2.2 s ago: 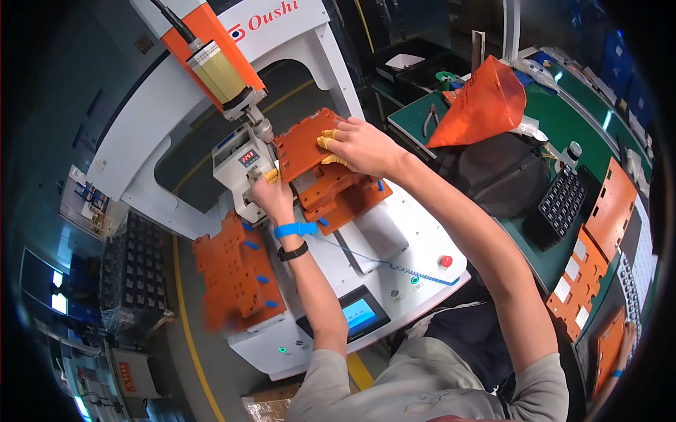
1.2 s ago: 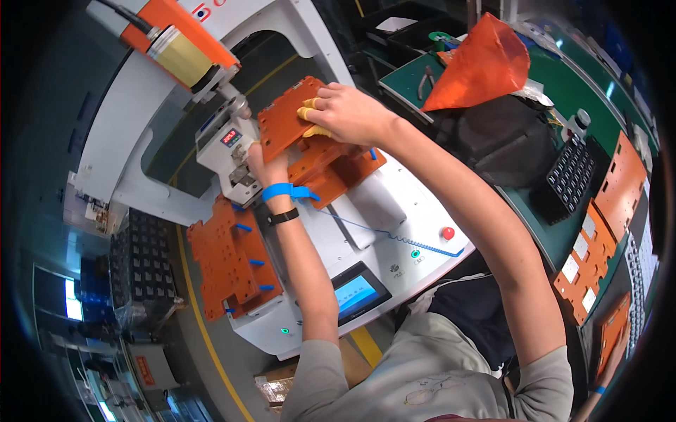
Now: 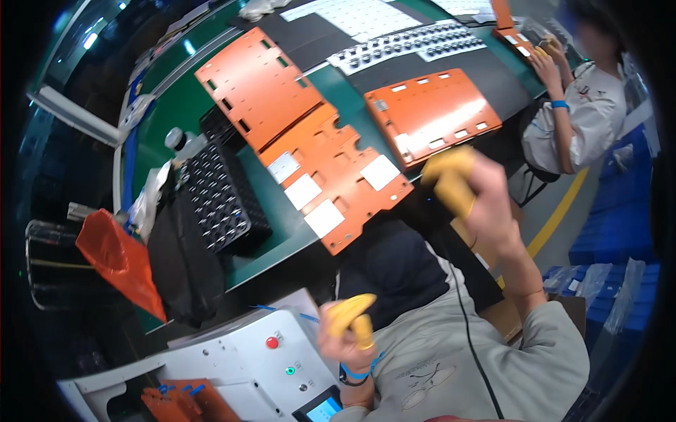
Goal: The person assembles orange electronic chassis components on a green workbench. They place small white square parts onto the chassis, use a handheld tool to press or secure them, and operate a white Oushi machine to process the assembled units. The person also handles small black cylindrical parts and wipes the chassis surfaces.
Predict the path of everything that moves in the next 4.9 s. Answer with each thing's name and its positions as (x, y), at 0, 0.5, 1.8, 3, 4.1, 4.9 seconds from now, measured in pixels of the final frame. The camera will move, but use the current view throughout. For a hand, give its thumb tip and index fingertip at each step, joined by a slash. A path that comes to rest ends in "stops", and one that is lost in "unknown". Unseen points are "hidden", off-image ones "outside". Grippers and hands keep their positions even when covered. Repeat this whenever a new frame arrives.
closed orange fixture: (433, 114) (429, 119) (452, 196) outside outside outside
left hand: (370, 313)/(361, 300) (472, 183)/(472, 168) (472, 221)/(472, 202) outside outside (348, 418)/outside
right hand: (439, 184)/(433, 170) (438, 82)/(438, 67) (499, 68)/(478, 88) outside outside outside/(213, 410)

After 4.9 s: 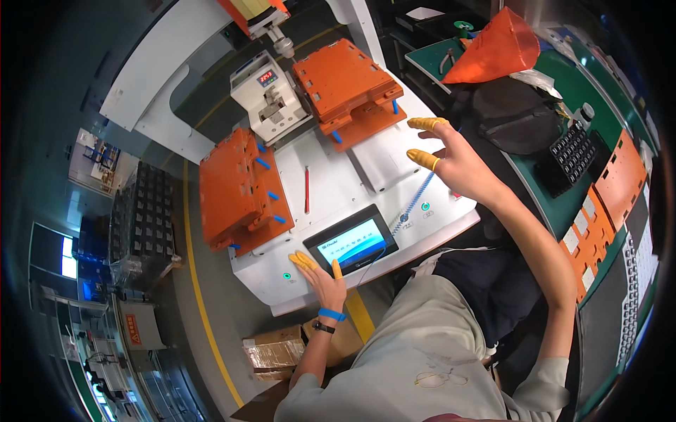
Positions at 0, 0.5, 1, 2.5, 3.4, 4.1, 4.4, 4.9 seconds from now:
left hand: (338, 261)/(302, 256) (341, 262)/(304, 257) (346, 259)/(305, 249) (403, 235)/(362, 208) (566, 266)/(580, 222) (557, 269)/(577, 227) (559, 271)/(579, 227) (556, 275)/(576, 226)
right hand: (412, 153)/(414, 125) (429, 147)/(429, 130) (452, 129)/(438, 124) (476, 170)/(459, 171) (578, 285)/(583, 293) (580, 283)/(575, 295) (580, 283)/(576, 292) (574, 284)/(571, 298)

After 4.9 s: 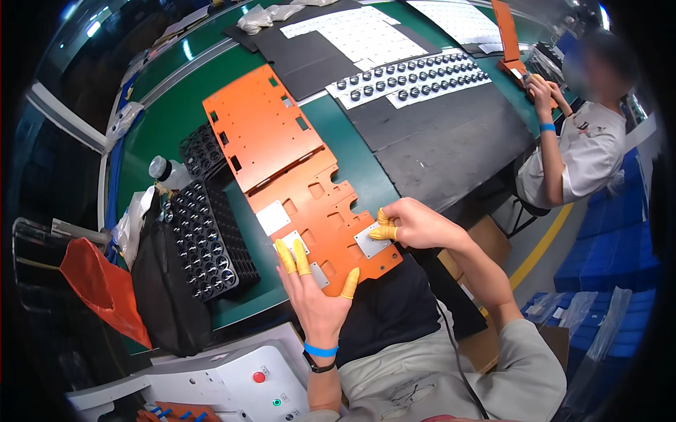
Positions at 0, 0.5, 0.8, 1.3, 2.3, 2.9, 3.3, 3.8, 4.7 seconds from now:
open hinged orange fixture: (288, 177) (288, 177) (288, 177) (288, 177) (300, 143) (290, 159) stops
white square plate with black lens: (373, 239) (370, 241) (374, 222) (374, 222) (374, 222) (374, 222) (374, 222) (374, 222) (369, 220)
left hand: (357, 273)/(295, 242) (353, 289)/(308, 245) (348, 285)/(307, 246) (348, 283)/(304, 246) (356, 265)/(310, 221) (357, 265)/(302, 229) (355, 266)/(301, 231) (353, 265)/(305, 231) (345, 255)/(289, 218)
right hand: (376, 233)/(394, 231) (376, 237)/(397, 235) (350, 179)/(377, 183) (289, 104)/(290, 116) (313, 70)/(308, 70) (291, 91)/(290, 86) (288, 97)/(289, 94) (352, 164)/(357, 134) (374, 213)/(384, 205)

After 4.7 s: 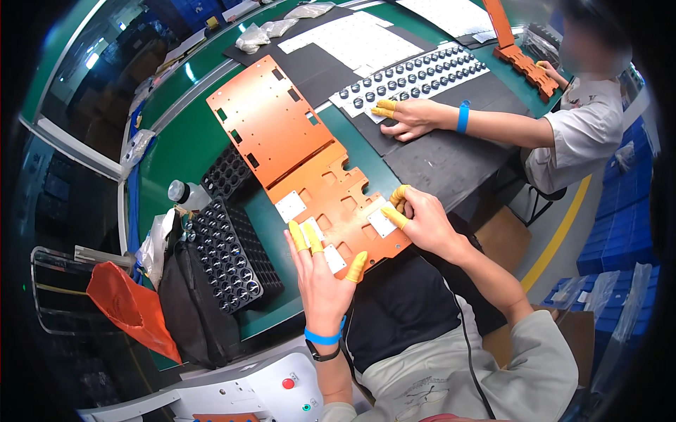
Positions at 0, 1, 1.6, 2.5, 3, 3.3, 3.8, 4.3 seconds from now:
white square plate with black lens: (383, 220) (384, 219) (387, 196) (372, 130) (369, 117) stops
right hand: (388, 213)/(398, 205) (382, 206)/(393, 214) (387, 180)/(399, 193) (377, 132)/(378, 119) (372, 120)/(374, 107) (356, 137)/(358, 123) (332, 212)/(345, 205) (326, 213)/(343, 207)

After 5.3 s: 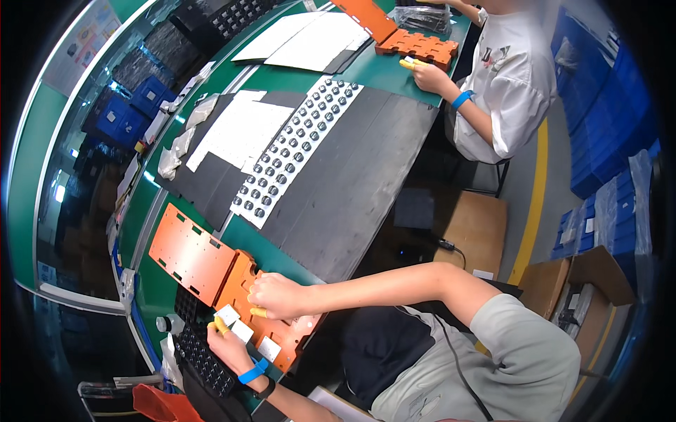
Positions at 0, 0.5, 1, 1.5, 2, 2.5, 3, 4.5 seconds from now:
white square plate with black lens: (227, 315) (246, 310) (327, 220) (371, 99) (371, 89) (364, 93) stops
white square plate with black lens: (242, 331) (263, 354) (307, 333) (308, 338) (307, 342) (307, 339) (353, 173) (379, 90)
left hand: (218, 320)/(223, 324) (248, 326)/(251, 306) (281, 297)/(294, 284) (284, 305)/(294, 297) (279, 309)/(296, 303) (302, 305)/(295, 287) (286, 324)/(259, 311) (264, 375)/(251, 366)
right hand: (258, 312)/(265, 302) (257, 328)/(250, 298) (325, 229)/(322, 213) (372, 100)/(373, 91) (373, 91)/(374, 82) (322, 347)/(305, 315) (358, 179)/(352, 169) (369, 98)/(378, 77)

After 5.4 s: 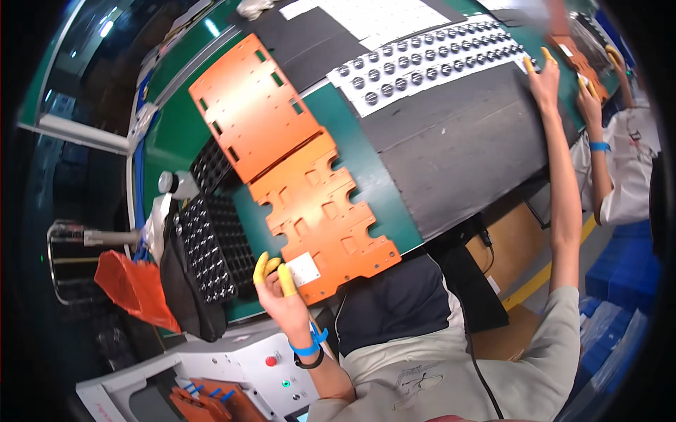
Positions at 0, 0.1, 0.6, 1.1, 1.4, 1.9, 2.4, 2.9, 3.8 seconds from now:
white square plate with black lens: (303, 269) (303, 269) (302, 274) (373, 291) (422, 272) (511, 82) (517, 71) (518, 66) (522, 66)
left hand: (282, 268)/(267, 256) (284, 264)/(275, 258) (283, 270)/(287, 276) (350, 274)/(374, 279) (394, 253)/(413, 257) (363, 230)/(351, 243) (364, 228)/(353, 241) (367, 232)/(355, 246) (381, 232)/(367, 236)
right hand: (526, 57)/(543, 48) (524, 57)/(540, 46) (522, 59)/(534, 47) (452, 220)/(454, 199) (412, 280)/(422, 250) (514, 90)/(520, 80) (520, 75)/(522, 65) (520, 73)/(521, 61) (525, 64)/(530, 56)

